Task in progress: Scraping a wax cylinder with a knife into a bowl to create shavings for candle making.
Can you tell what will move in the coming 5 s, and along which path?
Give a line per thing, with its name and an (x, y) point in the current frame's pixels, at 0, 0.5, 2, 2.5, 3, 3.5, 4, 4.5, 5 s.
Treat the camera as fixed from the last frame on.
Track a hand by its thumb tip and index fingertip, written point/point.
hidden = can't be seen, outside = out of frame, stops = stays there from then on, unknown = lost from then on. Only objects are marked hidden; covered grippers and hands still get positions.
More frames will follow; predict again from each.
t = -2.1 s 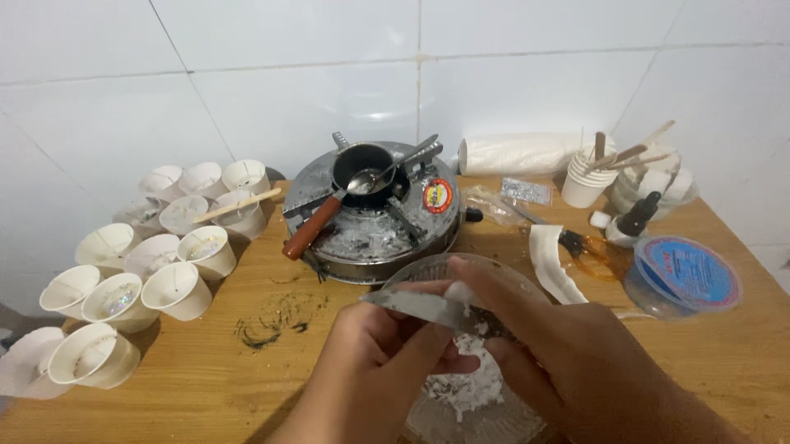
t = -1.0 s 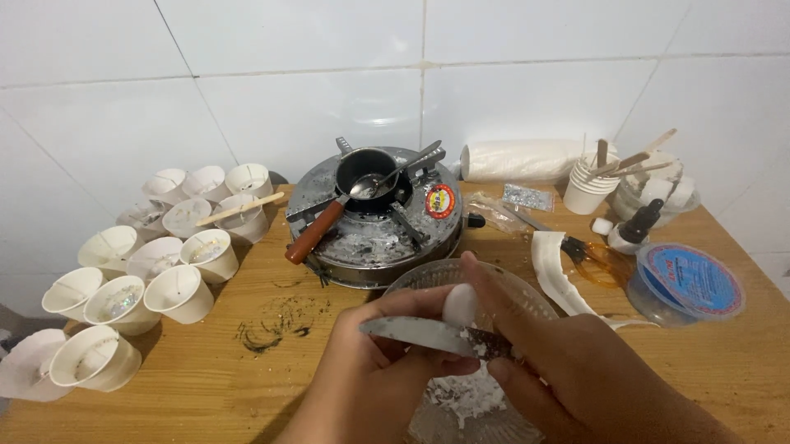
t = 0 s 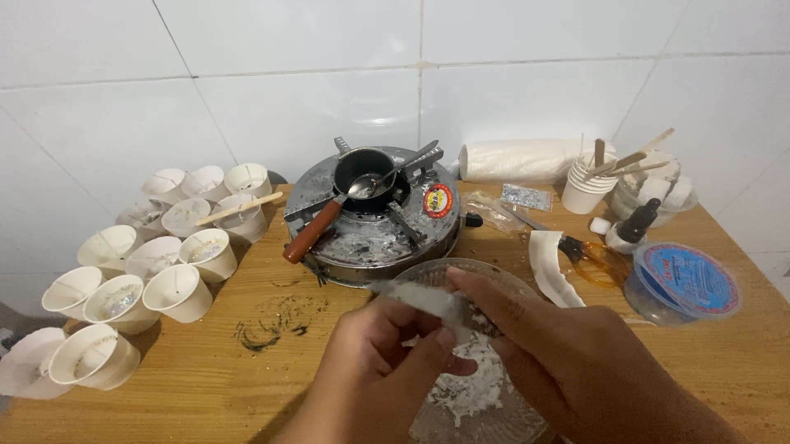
small knife with yellow handle: (459, 311) (457, 334) (478, 293) (482, 293) (484, 309) (498, 310) (467, 329) (468, 324) (469, 317)
small white wax piece: (457, 321) (458, 305) (423, 292) (415, 286) (418, 284) (471, 332) (476, 307) (479, 301) (475, 299)
left hand: (457, 330)/(469, 316) (463, 321)/(476, 296) (416, 298)/(432, 301) (409, 294)/(413, 296) (421, 301)/(425, 273) (468, 344)/(481, 331) (459, 331)/(468, 316) (472, 331)/(491, 275) (458, 333)/(470, 279)
right hand: (502, 345)/(457, 276) (496, 359)/(463, 262) (499, 345)/(498, 230) (499, 322)/(500, 251) (494, 341)/(487, 259) (496, 340)/(490, 300) (496, 354)/(466, 262) (494, 350)/(476, 253) (495, 342)/(467, 257)

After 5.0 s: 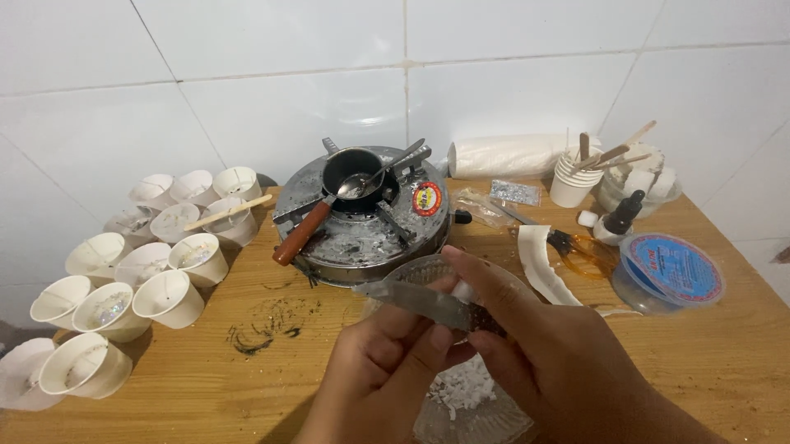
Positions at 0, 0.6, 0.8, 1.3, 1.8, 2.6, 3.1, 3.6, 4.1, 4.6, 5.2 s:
small knife with yellow handle: (457, 313) (453, 301) (453, 299) (455, 297) (471, 286) (479, 282) (469, 305) (453, 305) (456, 326) (455, 322) (457, 295)
small white wax piece: (462, 295) (451, 316) (450, 316) (447, 318) (415, 286) (418, 291) (431, 279) (442, 283) (449, 300) (451, 299) (450, 318)
left hand: (446, 329)/(457, 276) (446, 325)/(470, 302) (447, 323)/(471, 302) (446, 326)/(462, 293) (411, 288)/(420, 280) (423, 304)/(417, 288) (421, 306)/(422, 263) (446, 328)/(444, 278) (459, 347)/(450, 285) (458, 344)/(457, 293) (454, 337)/(452, 323)
right hand: (483, 337)/(453, 254) (482, 332)/(449, 261) (483, 327)/(453, 262) (487, 329)/(453, 264) (494, 317)/(486, 227) (501, 317)/(517, 242) (502, 332)/(480, 259) (483, 333)/(454, 257) (493, 354)/(454, 262) (487, 347)/(458, 265) (488, 328)/(456, 267)

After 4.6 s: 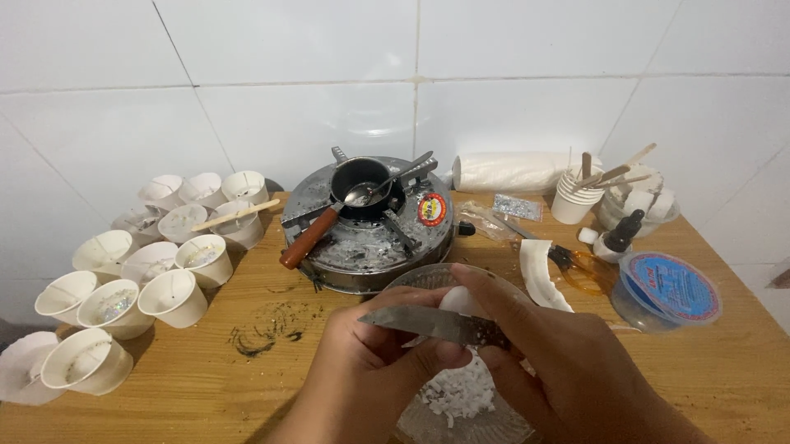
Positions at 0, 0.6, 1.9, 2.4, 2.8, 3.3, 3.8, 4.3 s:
small knife with yellow handle: (459, 328) (462, 301) (457, 313) (456, 320) (457, 302) (457, 314) (481, 285) (458, 272)
small white wax piece: (457, 305) (454, 323) (458, 314) (452, 301) (449, 321) (451, 328) (434, 294) (396, 277)
left hand: (463, 348)/(463, 299) (458, 342)/(456, 328) (454, 335)/(460, 303) (449, 336)/(452, 293) (459, 341)/(460, 311) (463, 345)/(464, 321) (429, 315)/(429, 283) (389, 284)/(400, 261)
right hand: (489, 354)/(464, 272) (491, 335)/(462, 274) (489, 341)/(459, 275) (484, 346)/(459, 272) (489, 338)/(458, 274) (487, 344)/(460, 275) (508, 317)/(497, 234) (509, 321)/(461, 286)

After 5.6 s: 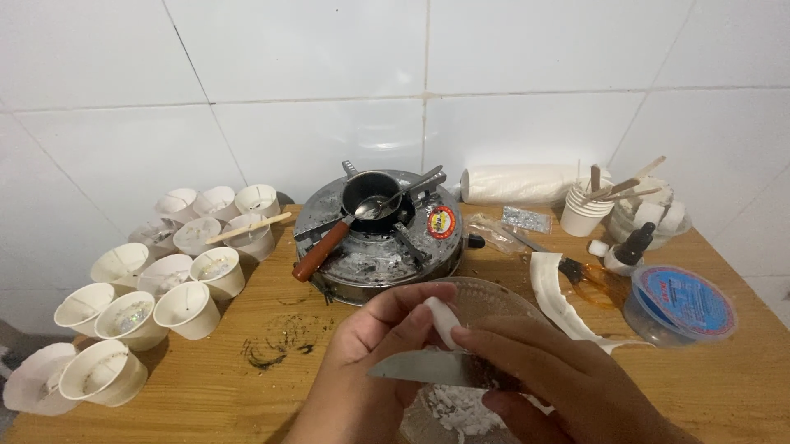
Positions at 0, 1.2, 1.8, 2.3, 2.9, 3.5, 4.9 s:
small knife with yellow handle: (467, 370) (473, 340) stops
small white wax piece: (446, 322) (468, 314) (469, 319) (472, 324) (472, 321) (471, 319) (465, 316)
left hand: (423, 306)/(447, 291) (471, 364)/(477, 308) (468, 357)/(474, 317) (467, 358)/(474, 315) (469, 355)/(474, 307) (465, 351)/(473, 307) (459, 340)/(469, 302)
right hand: (491, 394)/(461, 333) (502, 362)/(477, 286) (506, 365)/(472, 283) (495, 362)/(465, 291) (499, 364)/(468, 287) (495, 353)/(470, 290) (495, 366)/(471, 284)

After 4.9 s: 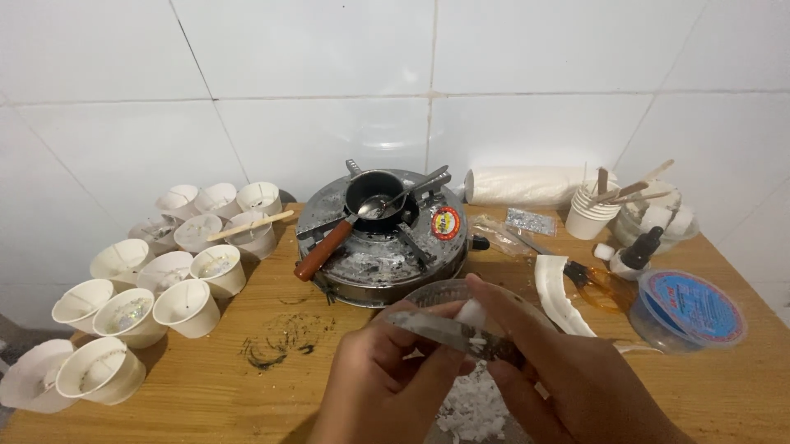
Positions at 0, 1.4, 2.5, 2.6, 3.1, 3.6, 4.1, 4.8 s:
small knife with yellow handle: (475, 342) (478, 332) (475, 333) (477, 331) (477, 315) (498, 344) (508, 356) (520, 323)
small white wax piece: (472, 317) (462, 339) (458, 341) (457, 342) (462, 336) (469, 331) (453, 331) (445, 329)
left hand: (465, 342)/(475, 303) (464, 349)/(467, 338) (462, 350)/(467, 343) (464, 350)/(459, 349) (464, 345)/(462, 346) (450, 350)/(464, 317) (448, 346)/(454, 325) (454, 340)/(441, 338)
right hand: (501, 369)/(477, 285) (501, 357)/(471, 292) (500, 361)/(473, 292) (502, 360)/(473, 292) (508, 357)/(482, 286) (536, 343)/(513, 277) (493, 384)/(494, 284) (525, 332)/(522, 255)

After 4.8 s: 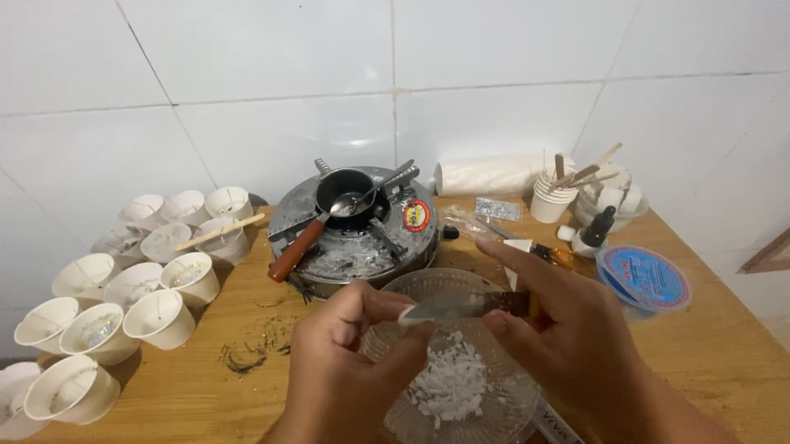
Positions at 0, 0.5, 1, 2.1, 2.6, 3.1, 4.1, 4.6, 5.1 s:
small knife with yellow handle: (485, 305) (462, 349) (449, 357) (444, 352) (445, 357) (444, 358) (443, 355) (444, 352) (443, 348)
small white wax piece: (416, 317) (408, 299) (430, 315) (430, 316) (431, 318) (431, 320) (436, 322) stops
left hand: (425, 326)/(413, 325) (394, 288)/(413, 295) (416, 311)/(429, 279) (419, 317)/(431, 280) (421, 320)/(435, 280) (419, 323)/(438, 286) (435, 326)/(447, 292) (433, 334)/(447, 295) (450, 369)/(449, 301)
right hand: (490, 313)/(485, 242) (477, 363)/(462, 271) (473, 366)/(441, 290) (471, 369)/(442, 287) (469, 373)/(442, 284) (471, 374)/(441, 288) (469, 371)/(437, 290) (469, 369)/(441, 294) (471, 365)/(443, 298)

